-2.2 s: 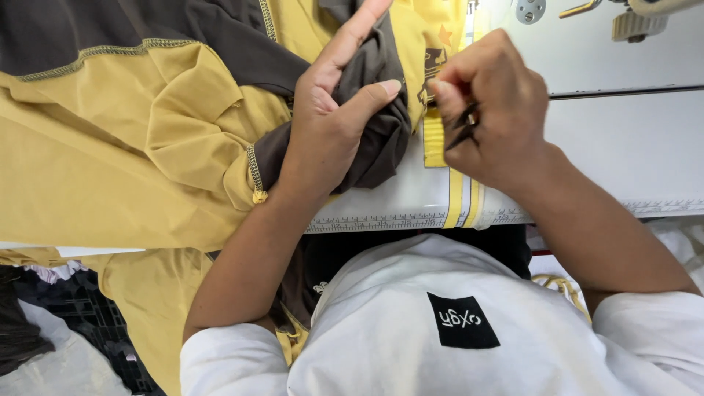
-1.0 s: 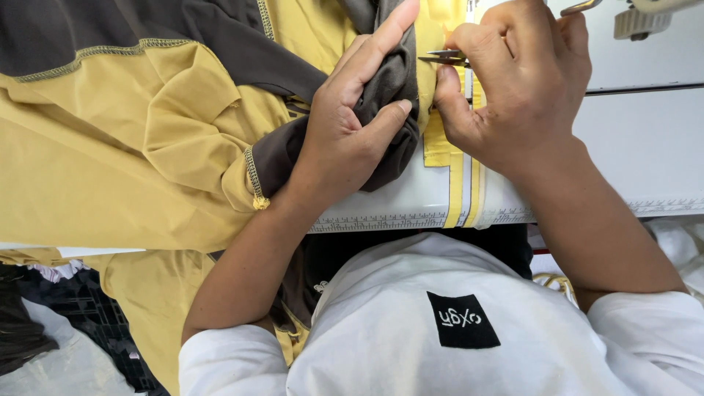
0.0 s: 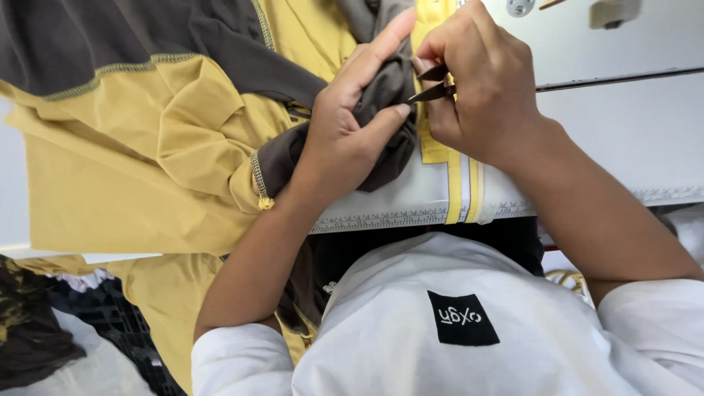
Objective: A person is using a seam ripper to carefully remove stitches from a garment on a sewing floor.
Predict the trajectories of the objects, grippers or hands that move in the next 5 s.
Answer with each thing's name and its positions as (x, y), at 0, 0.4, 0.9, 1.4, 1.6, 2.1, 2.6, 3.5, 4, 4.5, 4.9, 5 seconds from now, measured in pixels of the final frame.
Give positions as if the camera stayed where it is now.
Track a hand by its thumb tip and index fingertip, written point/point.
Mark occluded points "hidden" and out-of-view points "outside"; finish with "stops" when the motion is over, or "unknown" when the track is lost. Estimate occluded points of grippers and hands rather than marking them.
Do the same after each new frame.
yellow and brown garment: (233, 113) (214, 89) (216, 84) (216, 80) (219, 75) (219, 80) (227, 81) (222, 89) (219, 89) (219, 90) (191, 96) (182, 102)
black thread snips: (435, 84) (449, 84) (458, 86) (486, 74) (474, 72) (466, 73) (449, 75) (429, 73) (433, 78) (440, 121) (435, 137) (428, 160)
left hand: (403, 105)/(406, 14) (387, 48)/outside (395, 60)/outside (381, 73)/outside (369, 74)/(401, 34) (384, 80)/(382, 40) (394, 70)/(367, 30) (393, 75)/(379, 23) (396, 77)/(384, 22) (391, 68)/(374, 15) (368, 53)/outside (361, 58)/outside
right hand: (446, 69)/(435, 66) (420, 64)/(425, 51) (456, 71)/(461, 77) (443, 50)/(454, 73) (440, 51)/(450, 74) (433, 55)/(448, 74) (419, 75)/(442, 52) (425, 71)/(445, 55) (428, 82)/(444, 65) (423, 76)/(429, 79) (433, 105)/(417, 104) (424, 127)/(409, 130)

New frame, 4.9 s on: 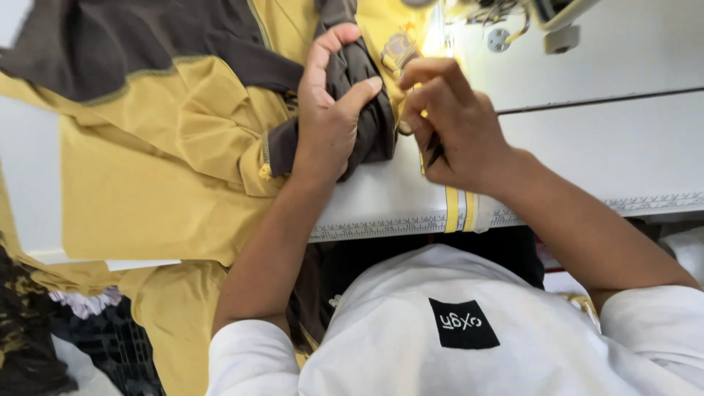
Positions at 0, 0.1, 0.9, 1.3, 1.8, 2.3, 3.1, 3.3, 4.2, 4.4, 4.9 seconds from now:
yellow and brown garment: (233, 112) (229, 115) (177, 143) (159, 163) (188, 141) (231, 121) (260, 103) stops
black thread snips: (433, 148) (427, 165) (472, 201) (493, 137) (439, 125) (431, 164) (420, 97) (423, 102) (419, 102) (419, 101) (420, 95)
left hand: (376, 80)/(358, 38) (372, 83)/(352, 35) (295, 104)/(260, 71) (325, 162)/(308, 127) (345, 176)/(307, 134) (385, 114)/(374, 75) (388, 99)/(382, 57) (385, 100)/(381, 57) (385, 101)/(382, 57) (385, 101)/(381, 57) (391, 105)/(377, 43)
right hand: (430, 122)/(417, 120) (423, 139)/(410, 139) (427, 177)/(441, 192) (422, 151)/(410, 138) (380, 121)/(413, 144) (418, 127)/(413, 109) (411, 95)/(438, 95) (412, 98)/(451, 106) (408, 102)/(442, 102) (408, 107)/(431, 100) (415, 100)/(434, 98)

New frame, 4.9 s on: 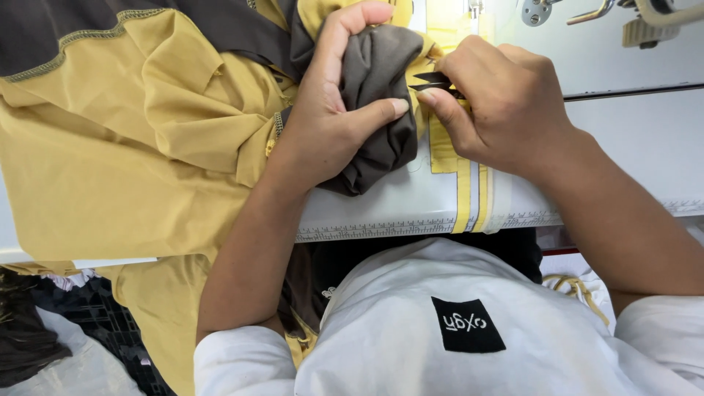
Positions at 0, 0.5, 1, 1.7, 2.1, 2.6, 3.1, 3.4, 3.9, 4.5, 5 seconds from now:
black thread snips: (436, 81) (438, 88) (437, 94) (431, 97) (431, 97) (432, 93) (433, 97) (432, 97) (431, 97) (427, 100) (480, 84)
left hand: (402, 99)/(387, 15) (403, 99)/(384, 16) (400, 98)/(386, 18) (400, 102)/(390, 25) (401, 96)/(391, 24) (402, 98)/(392, 25) (401, 100)/(390, 27) (401, 100)/(392, 27) (401, 101)/(392, 26) (401, 104)/(395, 26) (413, 103)/(402, 25)
right hand: (430, 89)/(452, 85) (430, 98)/(461, 87) (432, 99)/(468, 97) (424, 101)/(458, 98) (432, 99)/(466, 106) (433, 95)/(472, 103) (432, 96)/(471, 106) (433, 98)/(472, 106) (431, 100)/(474, 107) (426, 102)/(463, 109) (427, 83)/(441, 65)

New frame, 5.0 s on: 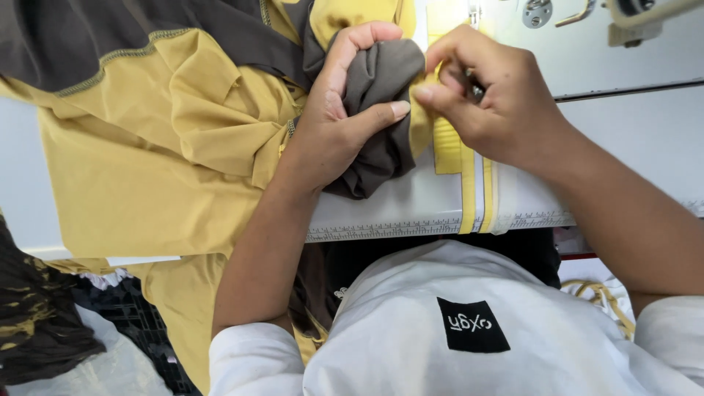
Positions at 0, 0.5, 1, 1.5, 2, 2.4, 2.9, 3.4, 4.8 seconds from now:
black thread snips: (475, 88) (477, 92) (453, 97) (445, 93) (444, 97) (439, 99) (430, 105) (437, 95) (437, 94)
left hand: (408, 108)/(395, 37) (422, 132)/(407, 45) (401, 101)/(390, 34) (410, 104)/(391, 33) (410, 102)/(388, 34) (410, 103)/(388, 35) (411, 99)/(397, 38) (409, 100)/(399, 38) (410, 98)/(397, 32)
right hand: (424, 89)/(437, 72) (431, 87)/(458, 106) (435, 107)/(455, 73) (433, 98)/(461, 89) (435, 98)/(475, 97) (433, 98)/(470, 100) (434, 104)/(466, 110) (440, 92)/(480, 106) (437, 95)/(475, 106)

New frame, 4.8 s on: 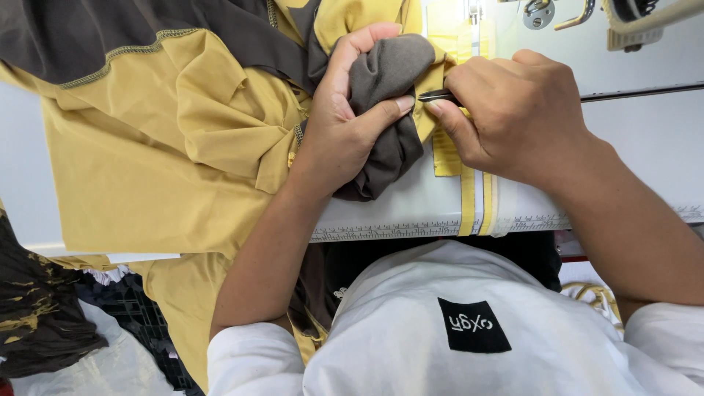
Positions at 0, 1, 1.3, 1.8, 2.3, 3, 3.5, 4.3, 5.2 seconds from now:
yellow and brown garment: (251, 105) (245, 108) (211, 120) (109, 269) (133, 254) (179, 174) (213, 123) (225, 114) (214, 123)
black thread snips: (438, 96) (430, 96) (428, 131) hidden hidden (403, 167) (419, 124) (413, 174) (419, 110)
left hand: (409, 99)/(397, 33) (408, 99)/(399, 33) (398, 107)/(392, 42) (262, 318)/(225, 235) (214, 199)/(316, 162) (302, 187)/(238, 126) (360, 89)/(278, 31) (353, 107)/(310, 30) (364, 103)/(316, 37)
right hand: (438, 97)/(475, 107) (431, 98)/(468, 105) (424, 136)/(455, 135) (300, 207)/(319, 190) (349, 284)/(356, 286) (379, 170)/(399, 178) (413, 115)/(401, 105) (394, 147)/(398, 142) (397, 118)/(419, 92)

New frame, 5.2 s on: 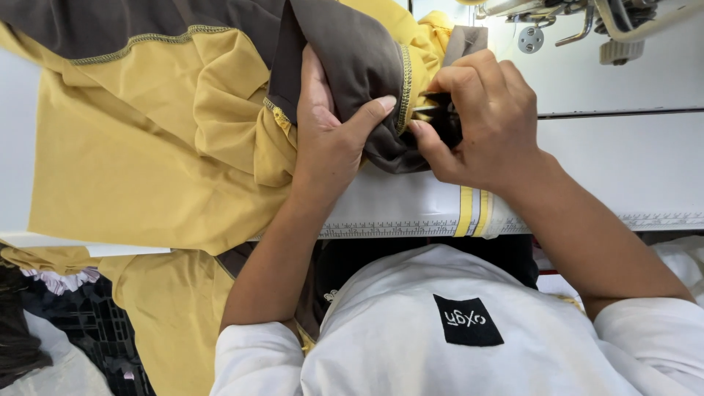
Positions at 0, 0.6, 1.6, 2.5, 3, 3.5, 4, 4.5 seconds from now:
yellow and brown garment: (248, 101) (247, 103) (249, 107) (214, 167) (214, 157) (200, 173) outside (100, 299)
black thread snips: (436, 107) (429, 99) (452, 131) (422, 229) (407, 242) (389, 258) (274, 287) hidden
left hand: (390, 94)/(351, 32) (393, 96)/(347, 30) (396, 134)/(352, 54) (327, 251)/(303, 178) (280, 277)/(227, 206) (247, 225)/(115, 137) unknown
right hand: (415, 113)/(437, 91) (423, 100)/(439, 89) (460, 115)/(453, 102) (437, 226)/(404, 213) (459, 195)/(452, 207) (355, 252)/(375, 247) (298, 288)/(258, 271) outside/(370, 32)

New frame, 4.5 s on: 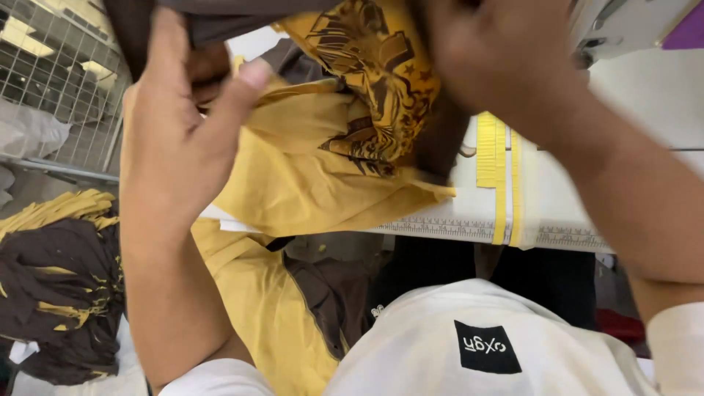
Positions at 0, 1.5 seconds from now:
yellow and brown garment: (324, 105) (372, 106)
left hand: (239, 59)/(196, 20) (393, 24)/(398, 23)
right hand: (408, 18)/(427, 41) (423, 86)/(428, 75)

